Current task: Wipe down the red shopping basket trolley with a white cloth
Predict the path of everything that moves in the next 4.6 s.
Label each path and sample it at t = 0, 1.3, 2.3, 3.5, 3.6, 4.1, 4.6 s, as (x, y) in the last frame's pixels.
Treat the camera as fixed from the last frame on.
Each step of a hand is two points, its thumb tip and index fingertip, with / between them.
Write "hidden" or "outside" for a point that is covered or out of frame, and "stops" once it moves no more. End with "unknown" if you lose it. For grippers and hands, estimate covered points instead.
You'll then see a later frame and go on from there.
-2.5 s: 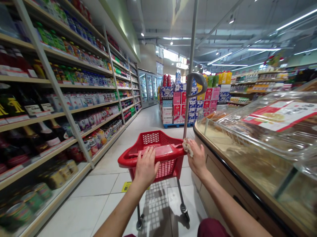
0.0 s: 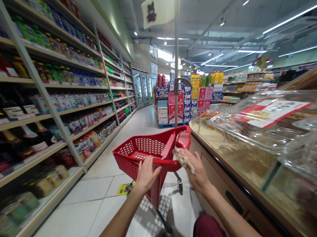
red shopping basket trolley: (153, 158) (153, 165) (153, 169) (152, 168) (153, 168) (150, 168) (149, 171)
white patterned cloth: (183, 159) (182, 156) (180, 185) (182, 175) (183, 180) (168, 173) (158, 180)
left hand: (159, 167)/(153, 157) (157, 181)/(158, 165) (159, 186)/(160, 167) (158, 187)/(160, 169) (158, 187)/(160, 168) (143, 190)/(145, 172) (158, 188)/(160, 186)
right hand: (185, 164)/(180, 155) (187, 157)/(180, 150) (186, 185)/(179, 176) (189, 174)/(183, 165) (186, 177)/(180, 169) (171, 178)/(166, 169) (161, 180)/(157, 169)

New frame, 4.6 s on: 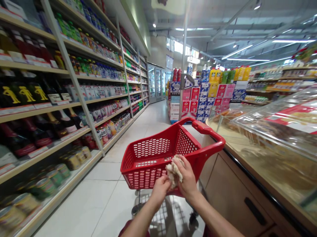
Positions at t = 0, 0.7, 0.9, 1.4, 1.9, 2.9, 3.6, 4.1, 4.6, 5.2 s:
white patterned cloth: (174, 171) (151, 191) (132, 177) (140, 168) (154, 175) (182, 159) (208, 141) (209, 139) (196, 144) (190, 149)
left hand: (174, 178)/(176, 177) (152, 188)/(156, 190) (127, 188)/(133, 186) (120, 190)/(122, 185) (133, 183)/(134, 172) (156, 177)/(158, 162) (157, 177)/(160, 162) (159, 177)/(162, 162) stops
right hand: (177, 171)/(174, 161) (155, 197)/(150, 182) (135, 183)/(128, 178) (137, 189)/(130, 186) (151, 183)/(145, 179) (184, 176)/(178, 168) (208, 152)/(202, 143) (209, 145)/(203, 136) (198, 148)/(193, 142) (194, 149)/(188, 146)

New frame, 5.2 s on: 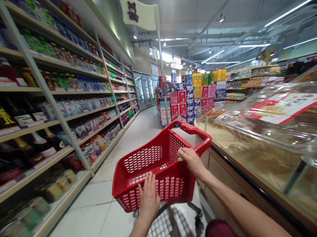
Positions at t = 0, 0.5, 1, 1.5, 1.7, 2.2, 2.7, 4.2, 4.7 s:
red shopping basket trolley: (158, 166) (160, 166) (161, 167) (162, 168) (162, 169) (163, 169) (163, 169) (162, 178) (166, 187)
white patterned cloth: (181, 156) (194, 146) (179, 159) (162, 169) (148, 177) (136, 183) (137, 199) (164, 194) (181, 213)
left hand: (152, 195)/(154, 176) (154, 194)/(156, 175) (157, 196)/(158, 175) (138, 202)/(139, 182) (129, 207)/(131, 186) (112, 223)/(113, 201) (114, 218)/(118, 194) (137, 191)/(139, 192) (152, 201)/(150, 185)
right hand: (184, 155)/(179, 153) (193, 149)/(188, 146) (182, 160)/(175, 156) (165, 170)/(161, 166) (152, 178)/(148, 173) (134, 192)/(129, 187) (134, 213)/(130, 209) (163, 208)/(156, 203) (184, 223)/(178, 211)

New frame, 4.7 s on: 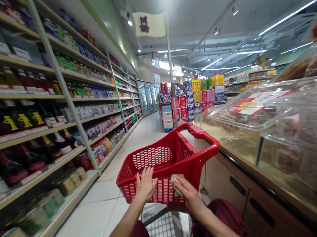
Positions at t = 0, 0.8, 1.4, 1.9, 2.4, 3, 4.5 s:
white patterned cloth: (176, 182) (199, 170) (209, 140) (205, 139) (209, 141) (190, 151) (175, 186)
left hand: (154, 179)/(152, 168) (156, 179)/(154, 167) (157, 179)/(154, 166) (158, 180)/(155, 166) (158, 181)/(155, 166) (160, 182)/(158, 166) (166, 184)/(163, 172)
right hand: (178, 190)/(173, 181) (209, 173)/(201, 166) (211, 144)/(203, 137) (209, 142)/(202, 135) (209, 144)/(203, 144) (197, 153)/(191, 152) (185, 171)/(183, 172)

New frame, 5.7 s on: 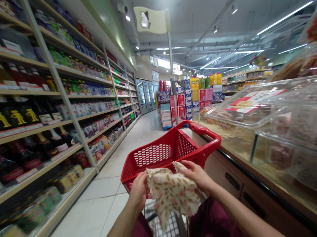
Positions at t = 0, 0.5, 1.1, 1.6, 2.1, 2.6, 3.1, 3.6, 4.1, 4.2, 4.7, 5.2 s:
white patterned cloth: (171, 192) (178, 213) (181, 178) (184, 172) (193, 154) (209, 142) (186, 157) (190, 155) (187, 155) (175, 163) (176, 163) (145, 172)
left hand: (151, 175)/(151, 175) (168, 193)/(170, 203) (173, 167)/(172, 166) (188, 177)/(189, 172) (157, 183)/(157, 165) (157, 182)/(157, 164) (158, 183)/(157, 166) (156, 185)/(156, 168) (158, 184)/(156, 168) (161, 179)/(158, 164) (168, 170)/(172, 159) (144, 175)/(147, 165)
right hand: (181, 170)/(180, 163) (193, 195)/(192, 198) (181, 172)/(176, 166) (186, 179)/(180, 164) (204, 156)/(194, 150) (208, 150)/(202, 142) (194, 159)/(187, 152) (196, 159)/(187, 151) (188, 161)/(184, 153) (179, 168)/(176, 156) (194, 159)/(189, 150) (190, 163)/(184, 154)

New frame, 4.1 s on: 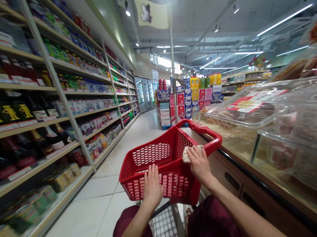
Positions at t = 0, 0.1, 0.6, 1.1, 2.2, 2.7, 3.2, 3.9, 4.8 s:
white patterned cloth: (188, 154) (176, 162) (176, 162) (144, 171) (148, 170) (154, 167) (174, 160) (180, 157) (142, 168)
left hand: (158, 184)/(156, 167) (161, 178)/(158, 164) (168, 169)/(172, 158) (144, 174)/(147, 164) (144, 175)/(147, 166) (154, 170)/(155, 162) (169, 166)/(171, 157) (177, 161)/(180, 152) (139, 175)/(141, 165)
right hand: (189, 160)/(184, 151) (180, 167)/(177, 155) (195, 159)/(190, 149) (191, 162)/(185, 153) (193, 159)/(188, 152) (197, 152)/(196, 146) (204, 151)/(202, 144) (203, 153)/(199, 145) (187, 160)/(183, 153)

